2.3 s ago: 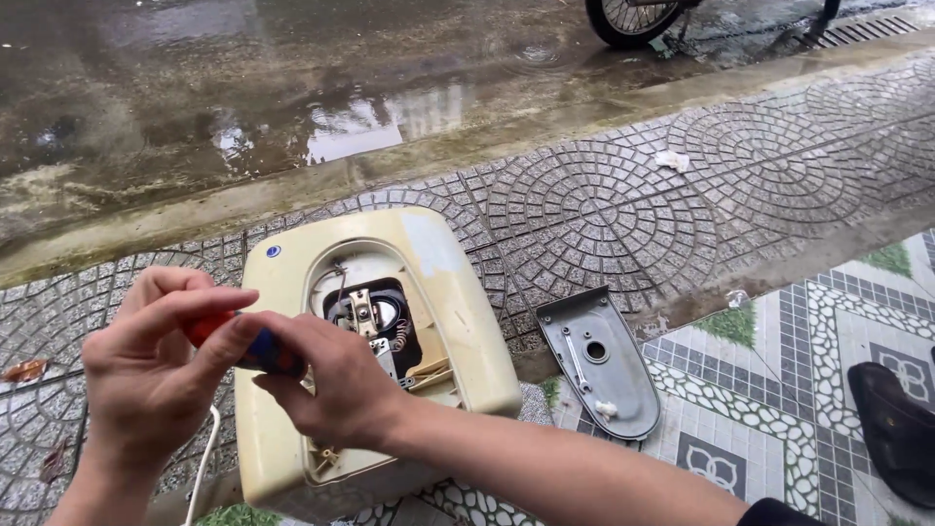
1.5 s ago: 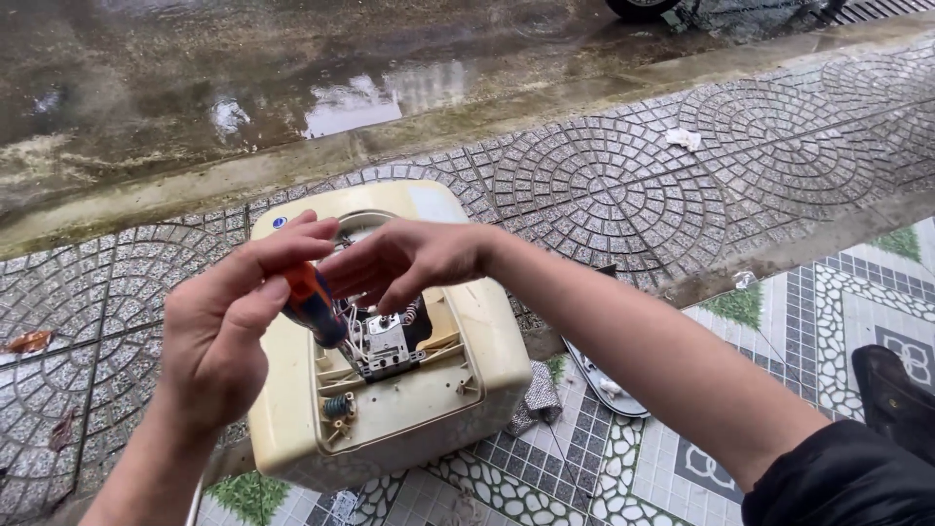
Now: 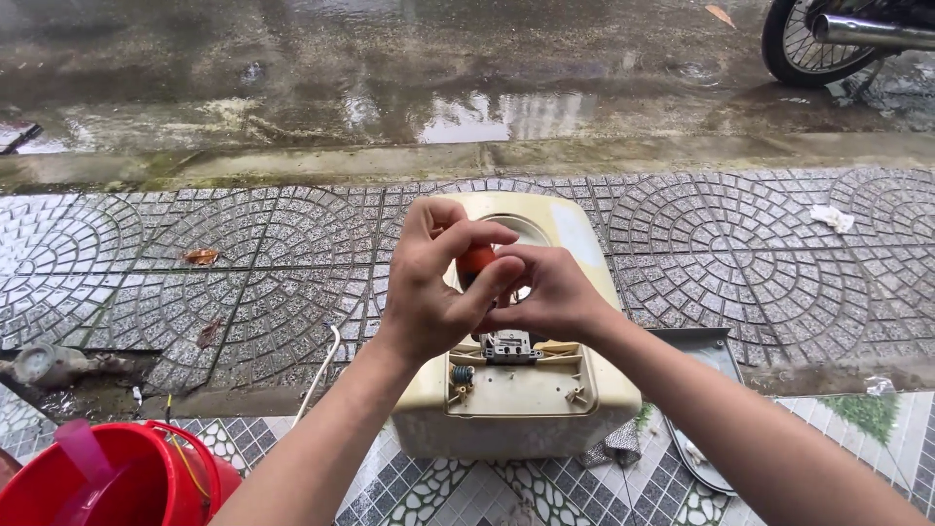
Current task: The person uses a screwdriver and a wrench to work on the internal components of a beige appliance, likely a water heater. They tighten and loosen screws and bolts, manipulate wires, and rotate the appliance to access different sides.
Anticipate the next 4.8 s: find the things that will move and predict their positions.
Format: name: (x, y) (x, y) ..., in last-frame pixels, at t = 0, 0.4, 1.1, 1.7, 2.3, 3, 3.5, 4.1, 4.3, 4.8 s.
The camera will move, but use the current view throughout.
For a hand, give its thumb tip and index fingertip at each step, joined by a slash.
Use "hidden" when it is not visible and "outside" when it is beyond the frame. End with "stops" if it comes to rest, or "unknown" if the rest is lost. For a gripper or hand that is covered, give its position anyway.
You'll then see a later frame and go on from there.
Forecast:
orange and blue screwdriver: (476, 278) (507, 279) (510, 268) (516, 275) (498, 262) (523, 286) (562, 279) (544, 287) (511, 286) (486, 293)
left hand: (510, 258)/(506, 231) (496, 239)/(518, 228) (535, 264)/(526, 233) (505, 252)/(529, 225) (527, 249)/(522, 221) (535, 259)/(548, 225) (513, 263)/(519, 221) (513, 280)/(515, 230) (511, 271)/(504, 227) (508, 288)/(508, 227)
right hand: (476, 323)/(483, 285) (479, 317)/(483, 289) (482, 314)/(493, 271) (489, 332)/(483, 291) (482, 310)/(484, 266) (540, 310)/(512, 233) (479, 315)/(503, 266) (476, 340)/(483, 289) (476, 319)/(485, 298) (473, 335)/(476, 286)

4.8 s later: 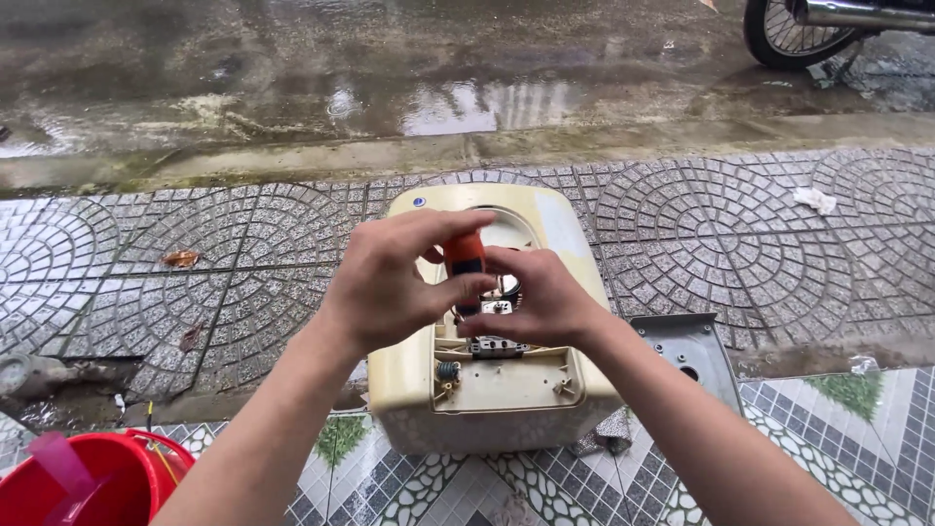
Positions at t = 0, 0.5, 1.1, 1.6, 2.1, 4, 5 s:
orange and blue screwdriver: (467, 285) (289, 260) (283, 488) stops
beige water heater: (489, 321) (489, 321) (489, 321) (489, 321) (482, 321) (509, 313) (482, 323)
white cable with exposed wires: (306, 375) (306, 375) (276, 429) (296, 446) (334, 379) (325, 379) (353, 342)
left hand: (493, 279)/(491, 215) (278, 269)/(254, 298) (318, 465)/(296, 445) outside (357, 387)/(355, 382) (336, 431)/(324, 456) (362, 349)/(369, 340)
right hand: (460, 328)/(462, 277) (511, 332)/(513, 305) (515, 336)/(514, 309) (519, 331)/(520, 293) (527, 334)/(579, 262) (578, 326)/(595, 257) (457, 244)/(457, 234)

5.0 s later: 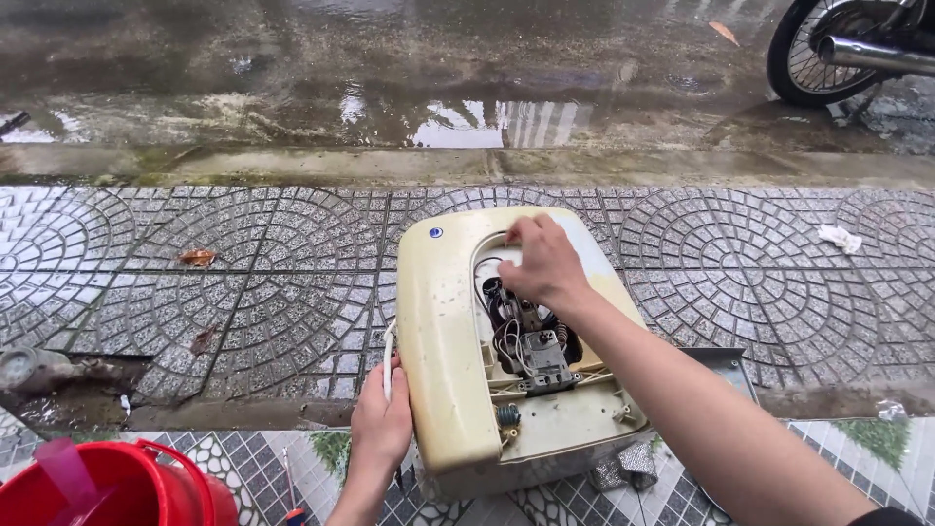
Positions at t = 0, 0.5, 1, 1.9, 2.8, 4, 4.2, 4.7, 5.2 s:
beige water heater: (519, 351) (519, 351) (525, 353) (531, 348) (507, 318) (558, 359) (543, 382) (540, 329) (540, 329)
white cable with exposed wires: (389, 365) (388, 368) (389, 374) (377, 406) (352, 343) (422, 350) (408, 392) (322, 374) (362, 475)
left hand: (394, 371)/(398, 361) (395, 372)/(398, 360) (398, 374)/(401, 367) (386, 427)/(403, 439) (368, 363)/(375, 391) (440, 361)/(418, 333) (426, 400)/(407, 359) (335, 350)/(373, 334) (367, 367)/(366, 408)
right hand: (499, 268)/(499, 256) (501, 280)/(495, 277) (720, 372)/(719, 375) (583, 310)/(615, 261) (614, 325)/(624, 299) (646, 333)/(604, 355) (630, 318)/(595, 347) (492, 470)/(475, 406) (483, 390)/(470, 390)

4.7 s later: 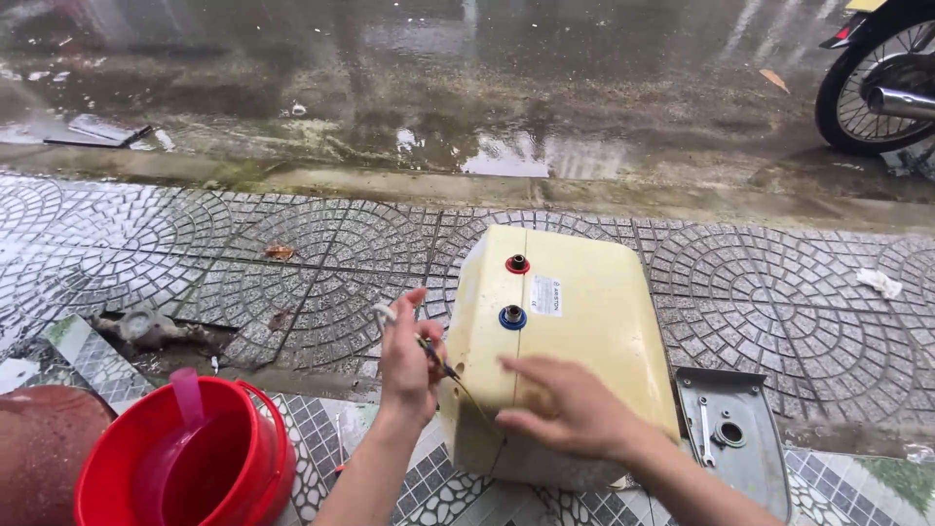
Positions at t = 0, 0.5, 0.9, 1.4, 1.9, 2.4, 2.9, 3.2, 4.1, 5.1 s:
white cable with exposed wires: (394, 319) (418, 389) (420, 449) (408, 474) (421, 461) (499, 484) (516, 453) (533, 453) (516, 451) (608, 496)
left hand: (405, 301)/(432, 296) (429, 311)/(424, 345) (449, 333)/(460, 313) (427, 337)/(444, 308) (509, 377)/(522, 346) (555, 292)/(555, 271) (589, 277)/(600, 273) (577, 268)/(581, 289) (471, 245)/(452, 259) (598, 331)/(585, 319)
right hand: (512, 407)/(503, 363) (510, 340)/(500, 341) (503, 428)/(514, 337) (512, 397)/(513, 314) (525, 315)/(521, 299) (541, 318)/(541, 339) (578, 305)/(570, 297) (581, 317)/(570, 300) (569, 324)/(559, 322) outside

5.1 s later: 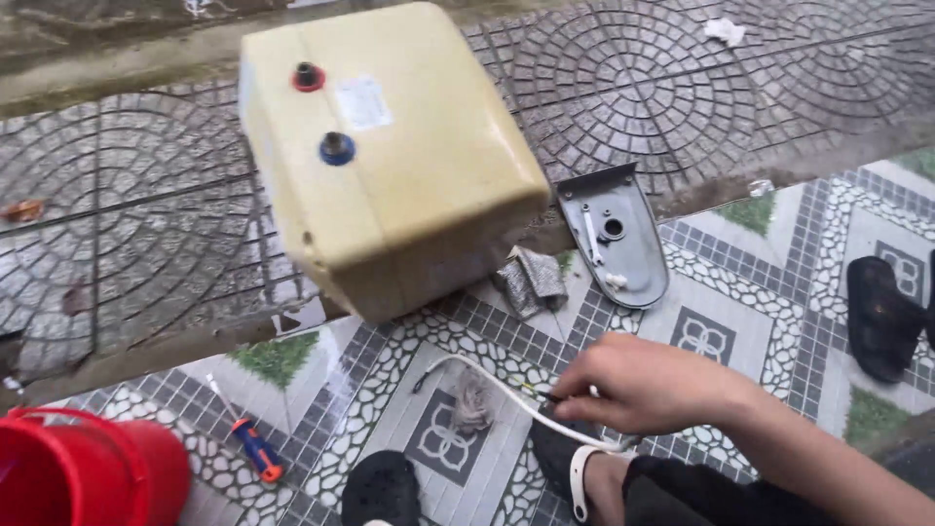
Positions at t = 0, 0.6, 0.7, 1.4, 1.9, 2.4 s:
white cable with exposed wires: (508, 394) (458, 412) (443, 418) (283, 499) (280, 450) (292, 243)
left hand: (421, 234)/(415, 214) (432, 269)/(436, 297) (409, 260)/(417, 292) (212, 251)/(248, 226) (308, 250)/(337, 236) (307, 305)/(307, 260)
right hand: (558, 423)/(586, 427) (410, 270)/(401, 270) (390, 254)/(393, 266) (397, 278)/(358, 267) (341, 236)/(342, 218) (335, 230)/(336, 226)

